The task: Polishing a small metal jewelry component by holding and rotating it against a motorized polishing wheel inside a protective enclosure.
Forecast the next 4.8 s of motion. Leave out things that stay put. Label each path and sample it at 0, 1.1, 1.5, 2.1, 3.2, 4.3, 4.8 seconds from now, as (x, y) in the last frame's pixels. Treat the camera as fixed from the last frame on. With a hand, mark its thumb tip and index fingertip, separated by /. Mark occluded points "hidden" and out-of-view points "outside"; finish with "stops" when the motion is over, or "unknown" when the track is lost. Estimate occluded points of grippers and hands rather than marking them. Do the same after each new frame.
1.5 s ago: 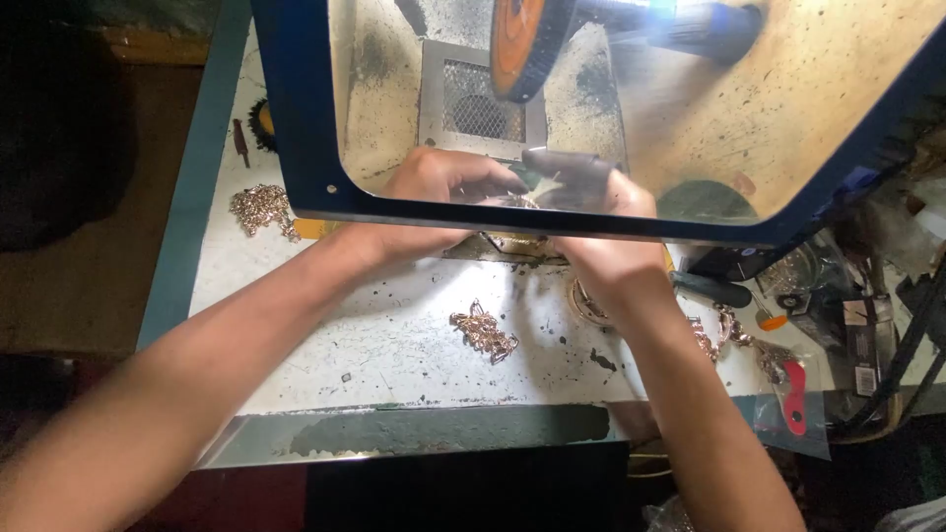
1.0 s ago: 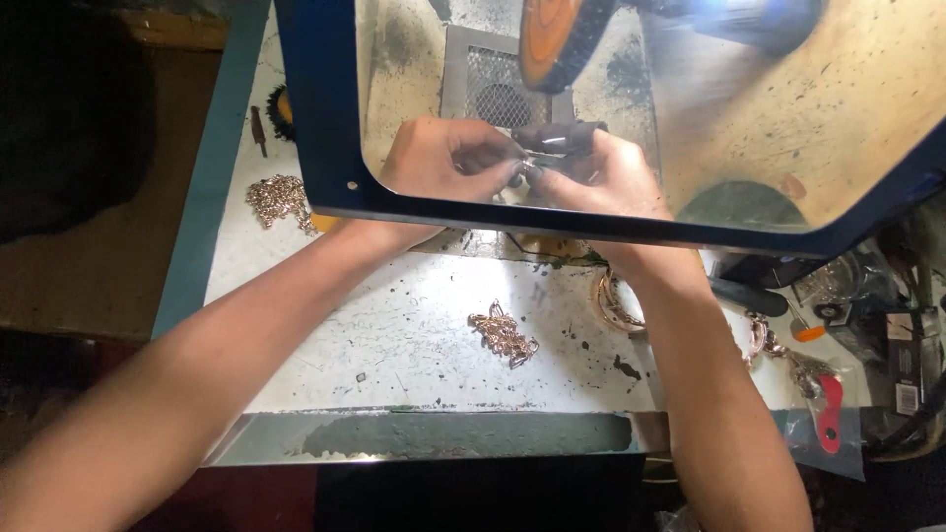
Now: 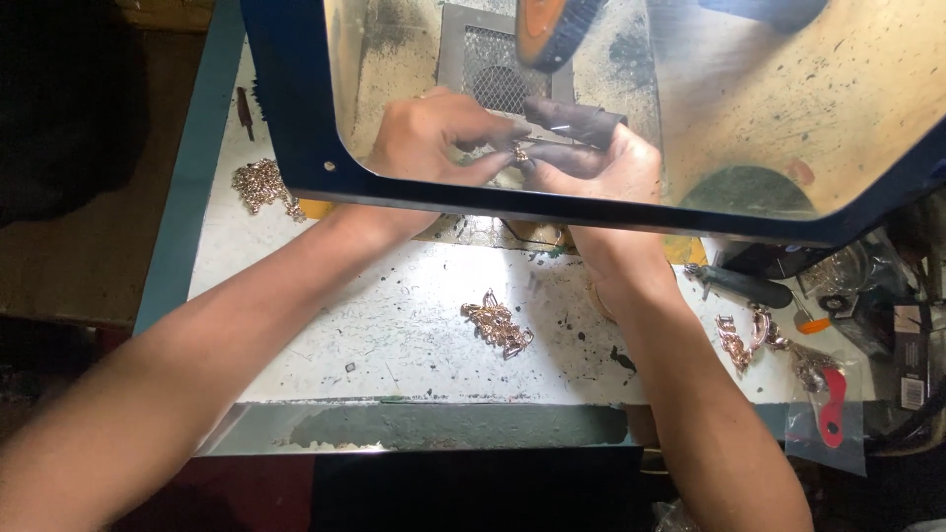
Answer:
small gold chain bracelet: (520, 154) (521, 165) (513, 162) (509, 155) (516, 158) (519, 83) (532, 63)
left hand: (515, 152)/(517, 147) (505, 154)/(519, 152) (503, 150)/(512, 147) (507, 145)/(510, 146) (517, 159)/(518, 149) (509, 77)/(516, 65) (521, 54)/(523, 38)
right hand: (510, 158)/(533, 111) (511, 185)/(501, 159) (519, 156)/(509, 158) (527, 141)/(522, 124) (517, 144)/(542, 98) (538, 91)/(534, 104) (553, 87)/(558, 90)

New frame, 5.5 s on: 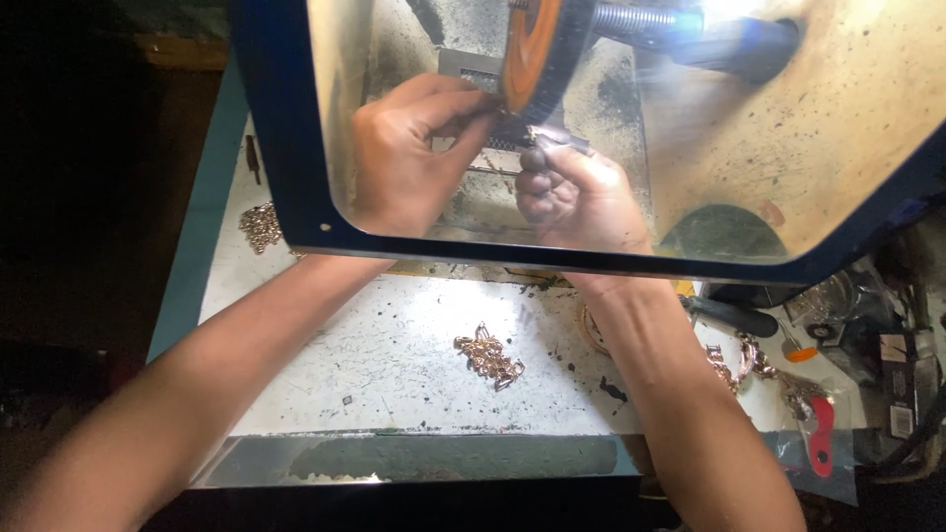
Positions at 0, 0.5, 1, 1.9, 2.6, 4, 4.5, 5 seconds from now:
small gold chain bracelet: (516, 121) (512, 114) (511, 110) (499, 177) (505, 165) (500, 121) (496, 138) (501, 139)
left hand: (502, 109)/(502, 100) (487, 103)/(490, 93) (491, 106)/(494, 96) (498, 172)/(496, 147) (501, 160)/(507, 138) (478, 118)/(479, 93) (482, 138)/(484, 118) (485, 131)/(490, 124)
right hand: (536, 150)/(537, 137) (525, 143)/(530, 140) (528, 141)/(531, 139) (497, 175)/(508, 145) (488, 164)/(513, 154) (509, 133)/(512, 144) (493, 151)/(497, 149) (505, 154)/(512, 155)

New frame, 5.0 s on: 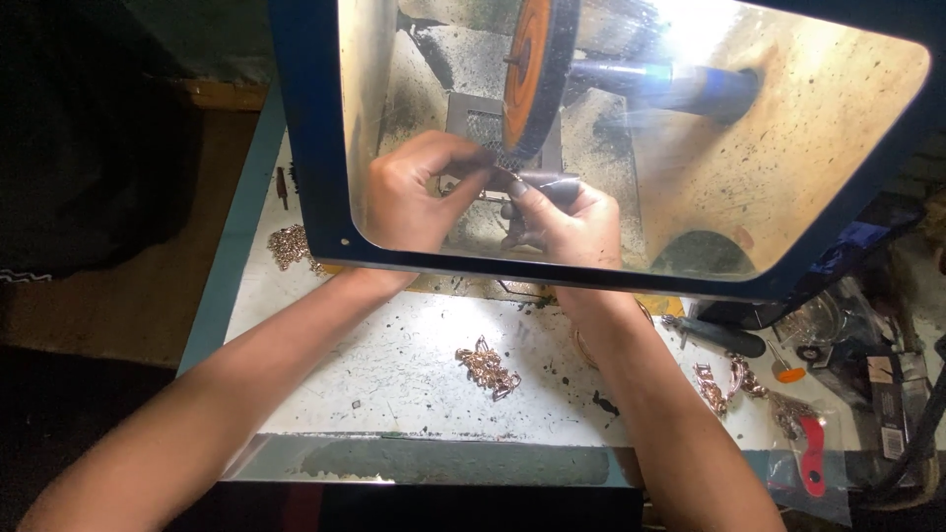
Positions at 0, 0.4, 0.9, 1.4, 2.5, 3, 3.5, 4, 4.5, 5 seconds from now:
small gold chain bracelet: (504, 168) (525, 166) (532, 156) (528, 164) (515, 171) (515, 164) (513, 162) (506, 168) (516, 163) (514, 155)
left hand: (490, 162)/(494, 156) (509, 156)/(506, 158) (512, 153)/(504, 164) (518, 169)/(505, 174) (498, 178)/(510, 147) (505, 171)/(497, 140) (510, 161)/(491, 140) (495, 162)/(495, 138) (498, 156)/(506, 139) (497, 152)/(501, 140)
right hand: (507, 181)/(515, 182) (534, 177)/(539, 187) (541, 171)/(543, 171) (540, 184)/(540, 168) (518, 181)/(523, 176) (518, 172)/(523, 176) (518, 160)/(524, 172) (508, 175)/(516, 186) (525, 168)/(527, 178) (525, 171)/(528, 174)

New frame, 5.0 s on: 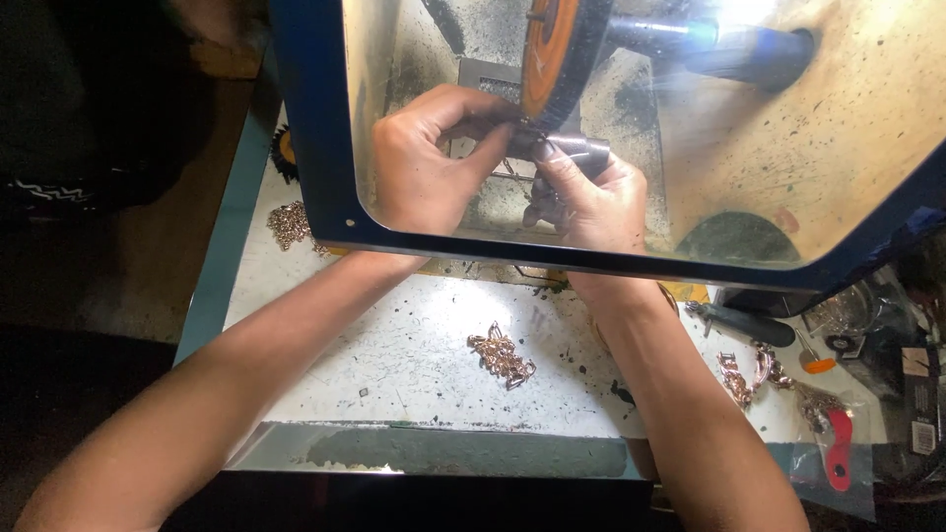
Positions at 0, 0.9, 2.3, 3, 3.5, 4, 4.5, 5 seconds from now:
left hand: (511, 125)/(516, 111) (510, 122)/(514, 109) (497, 118)/(498, 105) (495, 120)/(496, 106) (491, 121)/(496, 104) (493, 121)/(495, 106) (501, 125)/(504, 115) (500, 124)/(503, 114)

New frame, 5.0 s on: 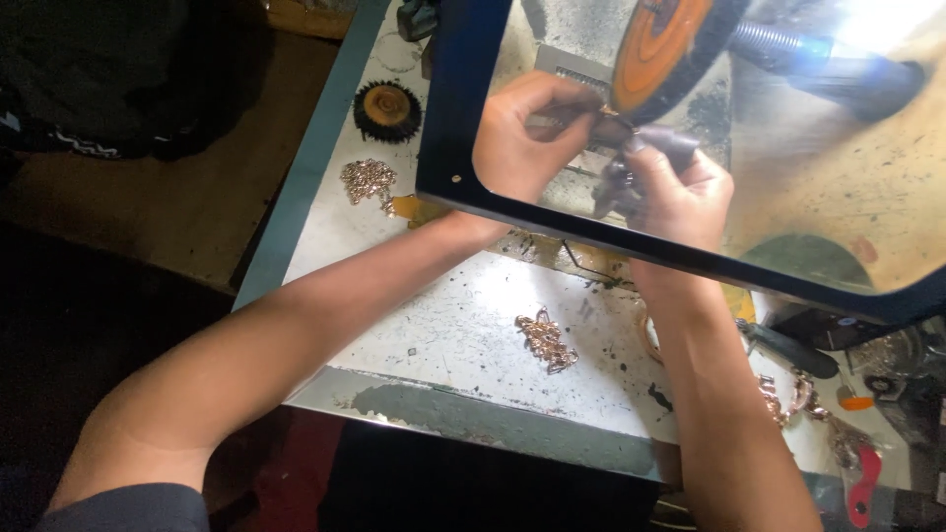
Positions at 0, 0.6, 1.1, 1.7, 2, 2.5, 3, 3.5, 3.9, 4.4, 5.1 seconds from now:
left hand: (596, 113)/(601, 103) (585, 117)/(593, 98) (595, 147)/(606, 121) (611, 150)/(609, 109) (614, 154)/(615, 109) (615, 152)/(624, 112) (618, 153)/(629, 120) (619, 150)/(627, 114) (624, 153)/(629, 117) (618, 150)/(620, 108) (631, 144)/(626, 111)

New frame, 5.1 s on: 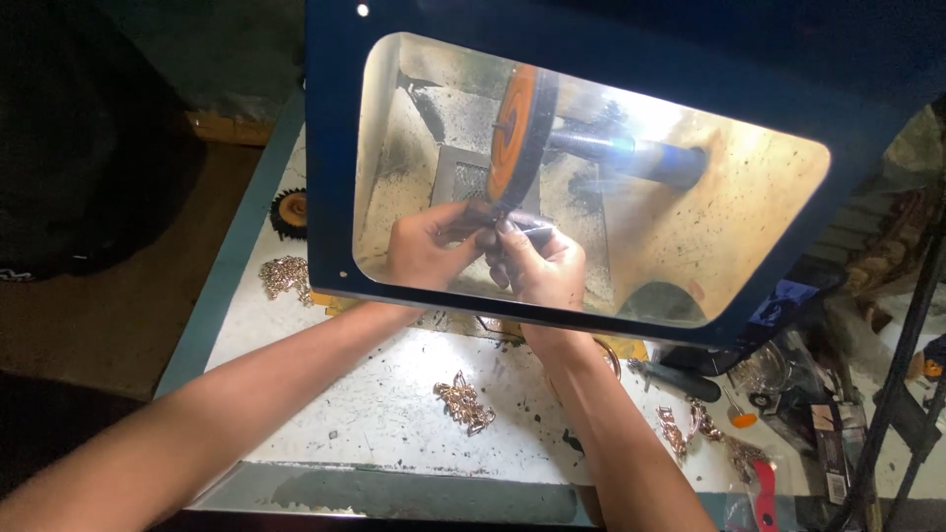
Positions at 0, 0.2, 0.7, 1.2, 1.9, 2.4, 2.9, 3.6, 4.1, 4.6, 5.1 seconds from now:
small gold chain bracelet: (500, 219) (498, 219) (499, 220) (499, 218) (495, 217) (488, 230) (480, 223) (490, 232) (498, 220) stops
left hand: (503, 229)/(496, 203) (502, 231)/(498, 205) (501, 231)/(495, 206) (506, 229)/(496, 204) (500, 228)/(491, 202) (482, 244)/(484, 210) (462, 216)/(468, 199) (469, 213)/(476, 199) (481, 206)/(489, 192) (480, 208)/(487, 193) (486, 203)/(490, 191)
right hand: (501, 225)/(498, 223) (499, 218)/(493, 223) (501, 229)/(496, 225) (501, 224)/(495, 221) (494, 220)/(487, 227) (483, 238)/(480, 237) (488, 235)/(476, 232) (494, 250)/(484, 230) (500, 229)/(492, 228) (492, 219)/(495, 227) (491, 221)/(496, 226)

